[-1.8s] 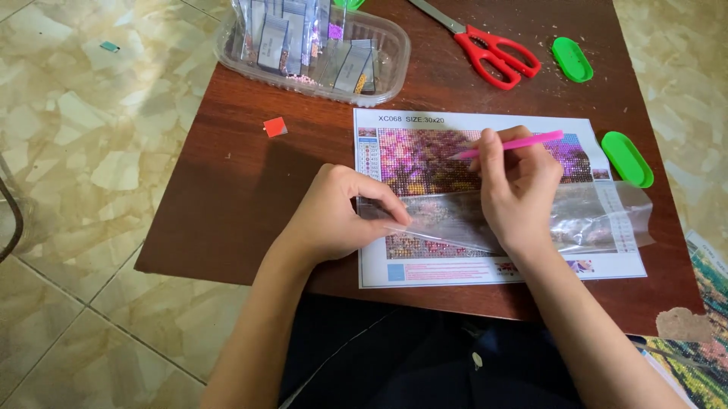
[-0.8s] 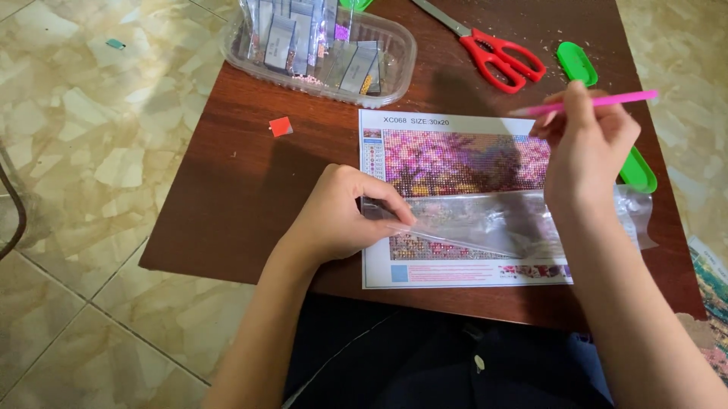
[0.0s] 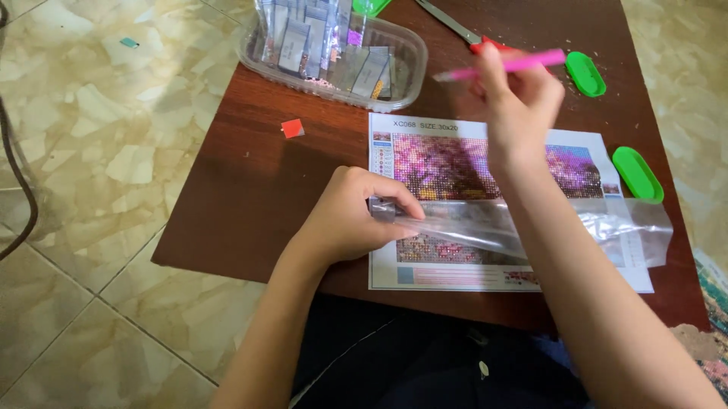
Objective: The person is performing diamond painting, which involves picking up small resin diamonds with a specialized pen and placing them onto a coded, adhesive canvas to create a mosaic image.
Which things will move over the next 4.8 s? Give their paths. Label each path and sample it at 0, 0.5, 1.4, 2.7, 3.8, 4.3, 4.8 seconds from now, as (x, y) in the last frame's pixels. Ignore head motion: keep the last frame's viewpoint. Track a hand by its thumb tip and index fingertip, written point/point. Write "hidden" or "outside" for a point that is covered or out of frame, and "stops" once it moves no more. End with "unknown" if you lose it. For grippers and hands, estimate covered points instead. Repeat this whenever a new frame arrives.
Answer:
pink diamond painting pen: (500, 67) (348, 37) (355, 38) (348, 44) (543, 146) (526, 156) (507, 157)
clear plastic cover film: (512, 231) (478, 231) (476, 231) (476, 231) (513, 234) stops
right hand: (485, 46)/(470, 64) (327, 25)/(347, 61) (335, 28)/(351, 62) (325, 45)/(345, 69) (518, 140)/(508, 158) (505, 142)/(494, 156) (483, 149)/(479, 159)

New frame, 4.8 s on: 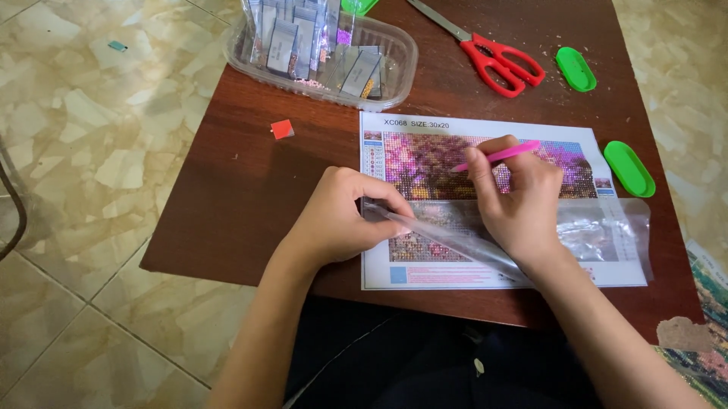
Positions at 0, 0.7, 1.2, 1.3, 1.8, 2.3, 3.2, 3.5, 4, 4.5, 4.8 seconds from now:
pink diamond painting pen: (496, 156) (484, 185) (448, 53) (380, 48) (324, 68) (344, 37) (539, 79) (651, 173) (723, 215) stops
clear plastic cover film: (500, 235) (504, 234) (503, 233) (497, 235) (477, 231) (478, 229) (503, 235) (510, 225) (515, 218) (503, 181) (499, 133)
left hand: (400, 228)/(414, 220) (404, 229)/(416, 221) (405, 227)/(407, 225) (405, 228)/(407, 226) (396, 226)/(401, 226) (402, 227)/(403, 226) (403, 226)/(408, 224) (420, 218)/(418, 215) (425, 203)/(430, 196) (426, 201)/(429, 190) (422, 175)/(421, 148)
right hand: (472, 148)/(469, 158) (458, 169)/(452, 172) (413, 46)/(397, 46) (352, 43)/(341, 51) (298, 72)/(297, 78) (311, 37)/(308, 51) (493, 83)/(498, 72) (614, 164)/(620, 160) (702, 195)/(715, 190) (702, 209)/(723, 203) (698, 206)/(717, 202)

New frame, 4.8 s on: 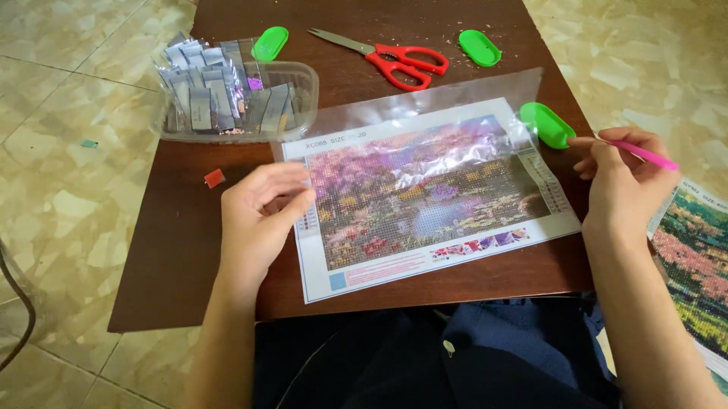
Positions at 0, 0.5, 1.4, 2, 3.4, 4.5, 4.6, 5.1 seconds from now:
pink diamond painting pen: (637, 151) (515, 154) (436, 117) stops
clear plastic cover film: (409, 131) (422, 183) (415, 198) stops
small bag of purple diamonds: (253, 75) (253, 75) (246, 82) (403, 93) (612, 102) (606, 108) (604, 108) (599, 111)
left hand: (313, 194)/(308, 170) (405, 194)/(393, 154) (202, 145)/(203, 134) (342, 50)/(348, 76) (567, 90)/(574, 99) (574, 116)/(569, 118) stops
right hand: (596, 148)/(606, 141) (481, 155)/(475, 134) (233, 73)/(231, 63) (413, 56)/(401, 54) (619, 113)/(641, 111) (594, 119)/(624, 104) (593, 120)/(624, 105) (590, 122)/(614, 109)

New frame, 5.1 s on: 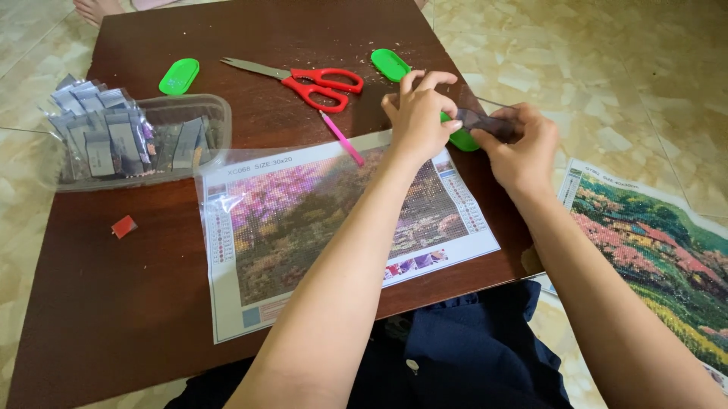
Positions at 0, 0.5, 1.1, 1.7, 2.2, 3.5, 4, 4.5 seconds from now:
small bag of purple diamonds: (487, 119) (479, 108) (482, 115) (480, 111) (476, 93) (456, 104) (449, 99) (421, 99)
left hand: (461, 126)/(455, 131) (461, 126)/(454, 130) (460, 129)/(453, 133) (456, 126)/(446, 131) (465, 102)/(447, 115) (442, 113)/(429, 120) (438, 110)/(423, 122) (395, 91)/(394, 73)
right hand: (475, 132)/(491, 118) (478, 120)/(499, 111) (476, 129)/(491, 114) (474, 124)/(488, 114) (468, 107)/(475, 96) (470, 118)/(479, 111) (470, 110)/(473, 100) (439, 78)/(422, 75)

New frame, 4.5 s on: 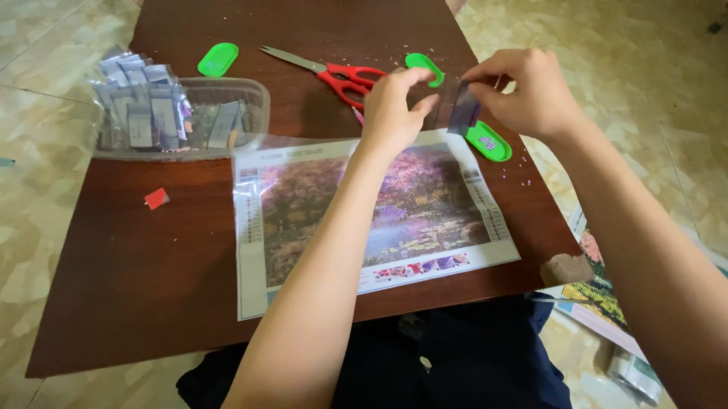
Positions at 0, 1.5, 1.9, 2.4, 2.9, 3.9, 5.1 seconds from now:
green oval plastic tray: (487, 141) (487, 141) (487, 141) (486, 137) (545, 130) (535, 165) (549, 180)
small bag of purple diamonds: (458, 107) (113, 109) (117, 116) (121, 125) stops
left hand: (435, 96)/(436, 78) (85, 100)/(96, 92) (149, 87)/(130, 52) (458, 141)/(465, 127) (501, 185)/(486, 162) (589, 183)/(532, 149) (599, 190)/(547, 171)
right hand: (481, 88)/(464, 84) (444, 115)/(442, 121) (584, 155)/(575, 155) (491, 151)/(515, 129) (537, 147)/(563, 137) (539, 179)/(552, 154) (561, 192)/(558, 170)

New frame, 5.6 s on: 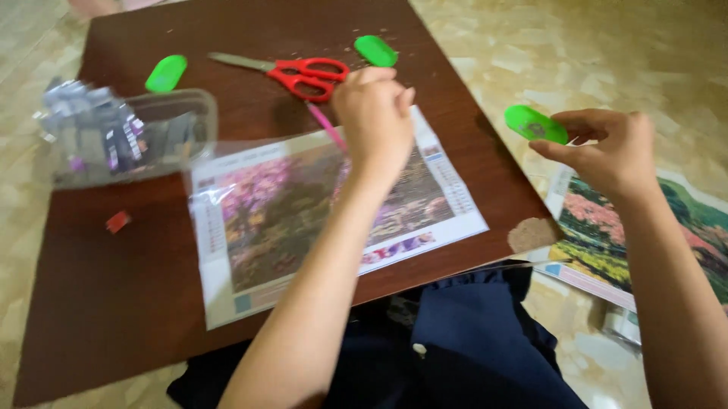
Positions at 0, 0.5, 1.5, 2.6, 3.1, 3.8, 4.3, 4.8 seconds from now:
pink diamond painting pen: (326, 126) (326, 126) (354, 125) (436, 104) (440, 105) (442, 106) (460, 88) (379, 139)
clear plastic cover film: (330, 210) (330, 210) (330, 210) (336, 205) (337, 205) (335, 203) (318, 203) (326, 233)
green oval plastic tray: (536, 125) (402, 111) hidden (405, 98) (410, 100) (411, 98) (427, 80) (350, 146)
left hand: (407, 90)/(406, 99) (300, 155)/(275, 128) (300, 158)/(291, 137) (298, 142)/(305, 149) (306, 141)/(305, 145) (312, 137)/(306, 135) (318, 209)/(314, 215) (343, 254)/(344, 261)
right hand: (534, 145)/(554, 120) (404, 131)/(410, 102) (357, 125)/(347, 126) (411, 117)/(433, 88) (414, 116)/(439, 91) (418, 117)/(441, 92) (435, 101)/(459, 72) (368, 164)/(367, 127)

